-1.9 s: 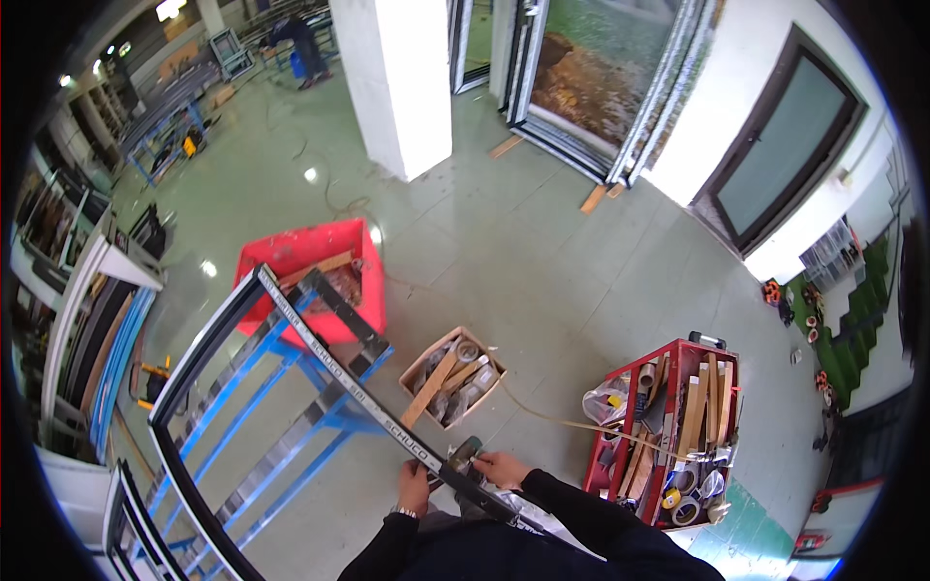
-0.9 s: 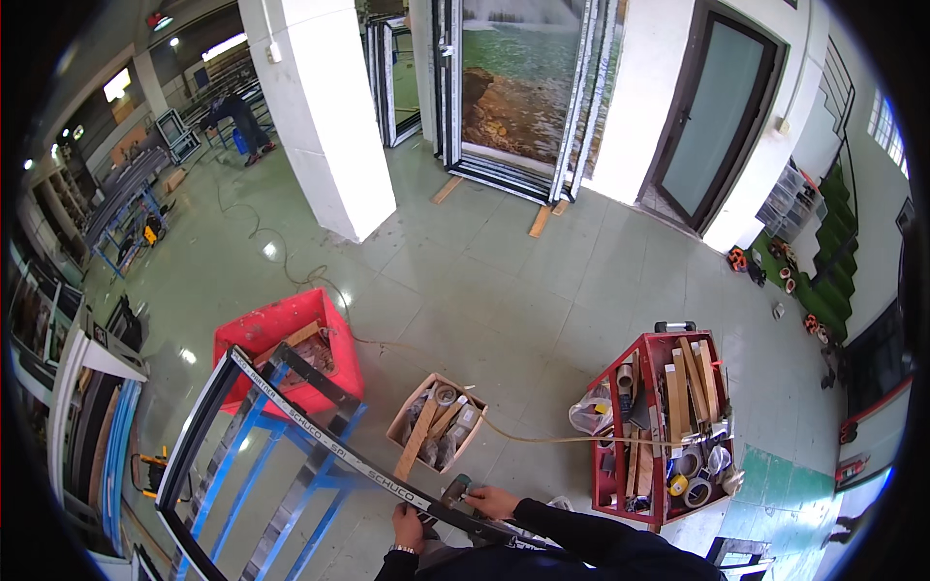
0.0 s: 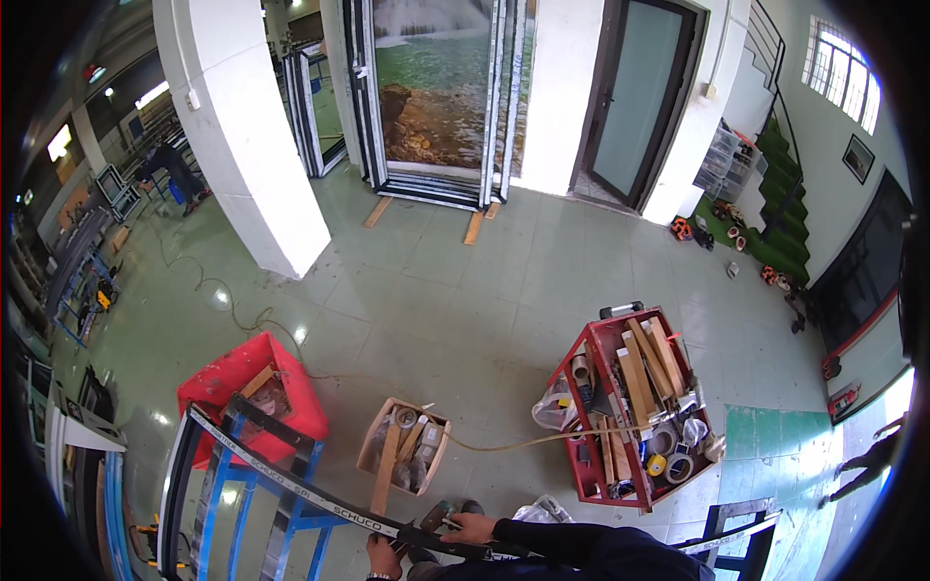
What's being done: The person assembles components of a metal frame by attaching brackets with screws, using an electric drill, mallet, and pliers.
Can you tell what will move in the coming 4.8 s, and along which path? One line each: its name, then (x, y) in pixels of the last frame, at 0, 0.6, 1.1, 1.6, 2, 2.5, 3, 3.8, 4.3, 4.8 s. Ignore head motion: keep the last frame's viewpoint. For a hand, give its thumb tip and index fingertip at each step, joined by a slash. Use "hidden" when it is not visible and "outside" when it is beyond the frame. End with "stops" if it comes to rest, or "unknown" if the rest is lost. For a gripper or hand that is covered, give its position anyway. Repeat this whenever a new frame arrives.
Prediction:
rubber mallet: (445, 520) (446, 518) (447, 518) (446, 518) (448, 523) (461, 522) (467, 521) (429, 504) (467, 505) (489, 546)
right hand: (440, 539)/(447, 525) (440, 540)/(447, 521) (439, 542)/(448, 522) (439, 541)/(448, 521) (436, 542)/(455, 532) (447, 540)/(452, 525) (459, 541)/(461, 526) (428, 505)/(433, 511) (464, 514)/(468, 513) (479, 551)/(486, 554)

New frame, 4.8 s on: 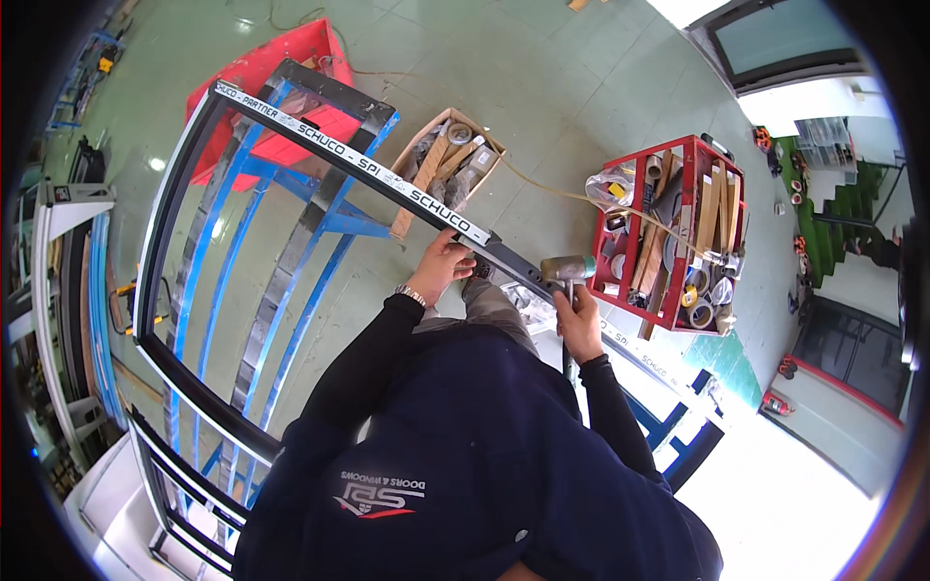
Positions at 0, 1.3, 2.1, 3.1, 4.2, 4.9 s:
rubber mallet: (570, 292) (591, 307) (588, 301) (585, 295) (440, 405) (451, 395)
long silver metal bar with holes: hidden (525, 288) (520, 275) (519, 274) (546, 280) (515, 280)
left hand: (464, 244)/(461, 229) (480, 306)/(474, 302) (523, 281)/(507, 291) (525, 291)/(500, 295) (559, 268)/(542, 257) (536, 260)/(506, 219)
right hand: (558, 294)/(561, 301) (588, 283)/(589, 291) (572, 280)/(571, 290) (568, 278)/(569, 284) (453, 384)/(455, 385) (541, 311)/(502, 285)

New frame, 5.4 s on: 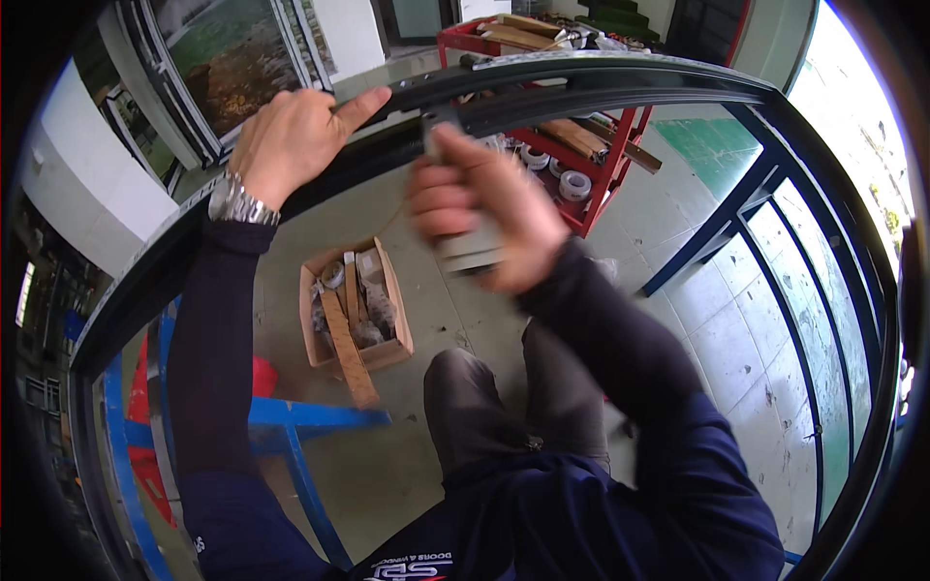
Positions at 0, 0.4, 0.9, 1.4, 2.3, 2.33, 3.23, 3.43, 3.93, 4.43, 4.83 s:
long silver metal bar with holes: (453, 196) (614, 220) (570, 198) (551, 107) (616, 369) (616, 366) (678, 399) (678, 397) (616, 350) (452, 318) (459, 336)
left hand: (387, 97)/(317, 134) (438, 109)/(352, 146) (410, 133)/(321, 149) (407, 122)/(323, 148) (456, 281)/(439, 279) (446, 288)/(435, 281) (483, 363)/(481, 358) (487, 369)/(484, 360) (497, 362)/(493, 365) (468, 314)/(467, 296) (468, 337)/(463, 318)
right hand: (428, 134)/(431, 167) (607, 221)/(589, 251) (584, 227)/(563, 209) (574, 140)/(604, 137) (608, 392)/(615, 403) (605, 393)/(613, 403) (639, 451)/(653, 446) (635, 450)/(648, 450) (616, 393)/(639, 390) (494, 323)/(506, 298) (497, 332)/(504, 312)

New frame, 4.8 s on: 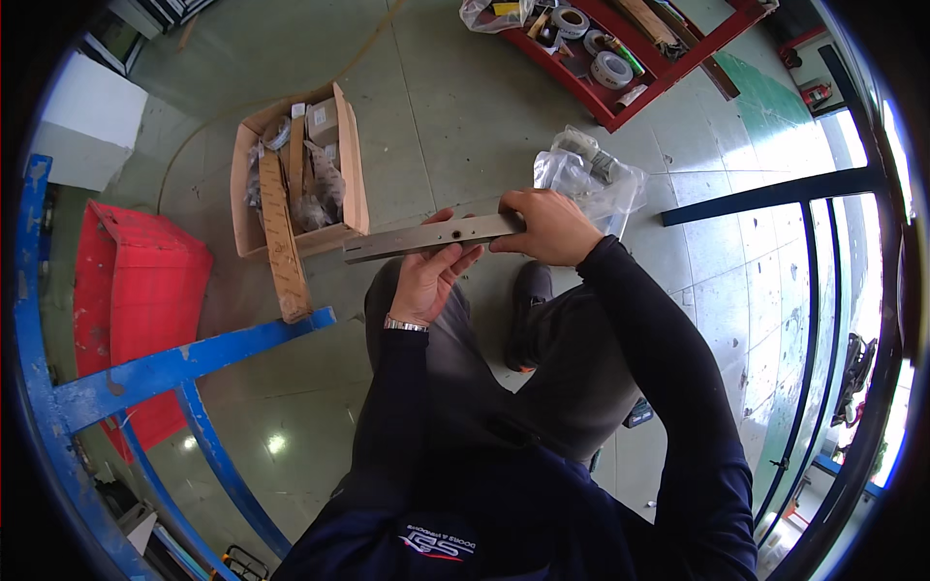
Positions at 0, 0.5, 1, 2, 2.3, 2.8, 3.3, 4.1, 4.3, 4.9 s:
long silver metal bar with holes: (440, 235) (437, 238) (446, 238) (459, 212) (493, 193) (442, 210) (439, 230) (489, 278) (489, 301) (433, 267)
left hand: (454, 243)/(450, 210) (458, 245)/(457, 218) (427, 233)/(449, 223) (440, 260)/(423, 226) (405, 301)/(391, 276) (458, 236)/(453, 212) (428, 232)/(442, 230) (475, 246)/(486, 250) (481, 250)/(495, 257) (448, 236)/(472, 252)
right hand: (498, 244)/(514, 215) (500, 239)/(511, 225) (511, 241)/(515, 212) (517, 243)/(528, 218) (542, 215)/(555, 193) (500, 236)/(513, 210) (493, 272)/(499, 241) (503, 238)/(479, 197) (513, 250)/(477, 229) (498, 272)/(496, 241)

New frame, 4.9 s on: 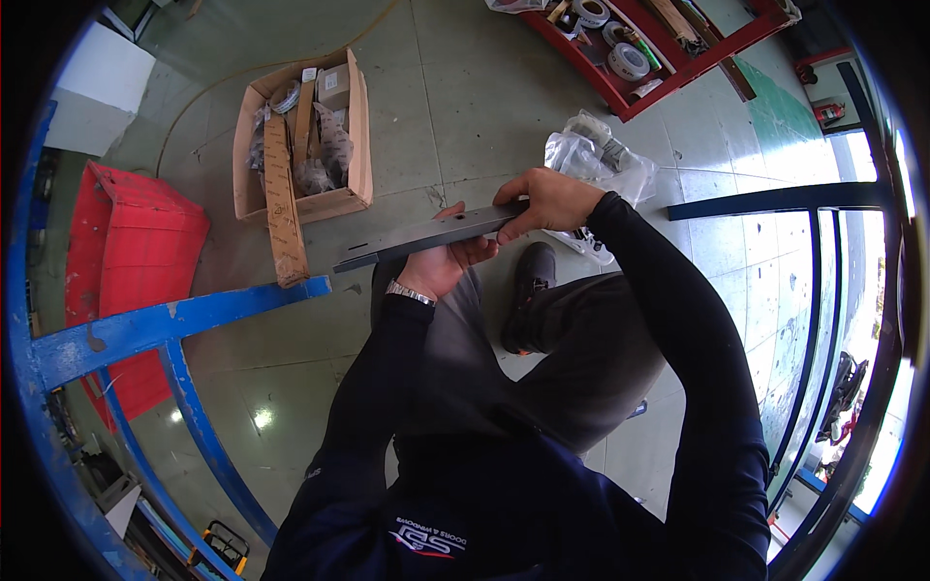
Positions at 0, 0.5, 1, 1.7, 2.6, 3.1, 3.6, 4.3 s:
long silver metal bar with holes: (436, 234) (453, 240) (453, 237) (467, 238) (433, 221) (450, 205) (450, 200) (445, 195)
left hand: (453, 203)/(478, 221) (453, 215)/(474, 227) (454, 218)/(472, 220) (459, 209)/(478, 215) (443, 209)/(462, 214) (454, 201)/(463, 191) (463, 200)/(465, 193) (443, 200)/(443, 187)
right hand: (505, 242)/(503, 211) (518, 140)/(508, 175) (555, 127)/(548, 148) (524, 187)/(532, 151) (501, 229)/(520, 200) (516, 225)/(521, 191) (519, 188)/(529, 178) (594, 196)/(588, 194)

